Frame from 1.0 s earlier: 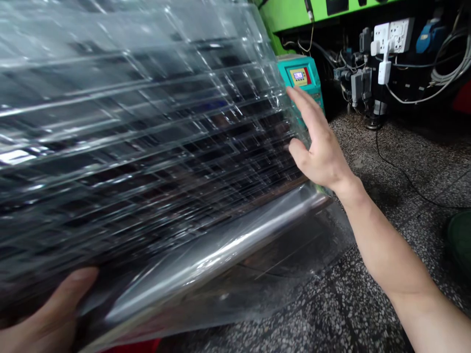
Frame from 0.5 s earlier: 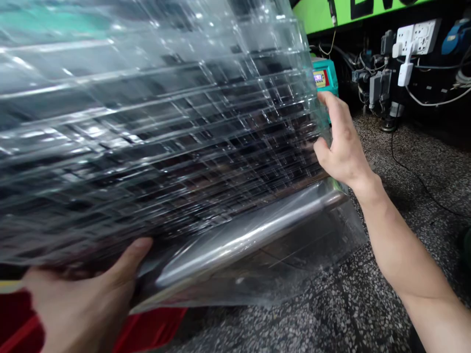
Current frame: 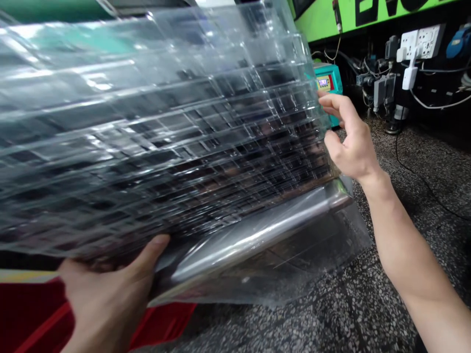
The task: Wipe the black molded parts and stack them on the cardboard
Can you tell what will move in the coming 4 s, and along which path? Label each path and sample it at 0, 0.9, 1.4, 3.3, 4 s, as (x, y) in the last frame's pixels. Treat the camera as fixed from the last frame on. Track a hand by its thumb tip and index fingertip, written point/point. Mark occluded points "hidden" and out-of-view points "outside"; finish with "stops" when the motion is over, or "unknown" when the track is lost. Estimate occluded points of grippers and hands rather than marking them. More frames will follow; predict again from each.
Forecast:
clear plastic tray with a few black parts: hidden (35, 28) outside outside (244, 80)
right hand: (327, 132)/(311, 96) (304, 88)/(307, 57) (325, 37)/(319, 81) outside (275, 63)/(287, 77)

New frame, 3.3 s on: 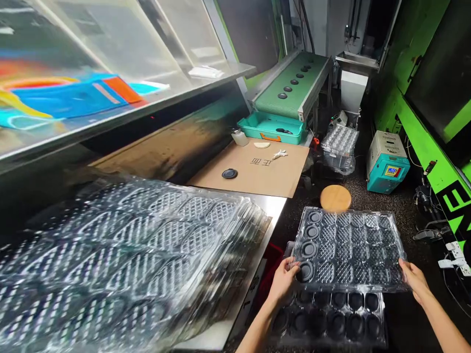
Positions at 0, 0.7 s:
clear plastic tray with a few black parts: (348, 249) (341, 196)
left hand: (302, 265)/(297, 259) (320, 206)/(315, 206)
right hand: (398, 259)/(400, 265) (364, 198)/(365, 202)

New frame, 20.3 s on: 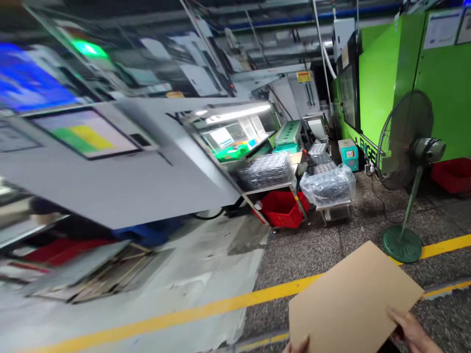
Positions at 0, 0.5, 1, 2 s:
flat brown cardboard sheet: (353, 302) (333, 191) (342, 176) (309, 168)
right hand: (385, 309)/(382, 307) (345, 191)/(343, 195) (342, 177)/(347, 181) (319, 167)/(320, 170)

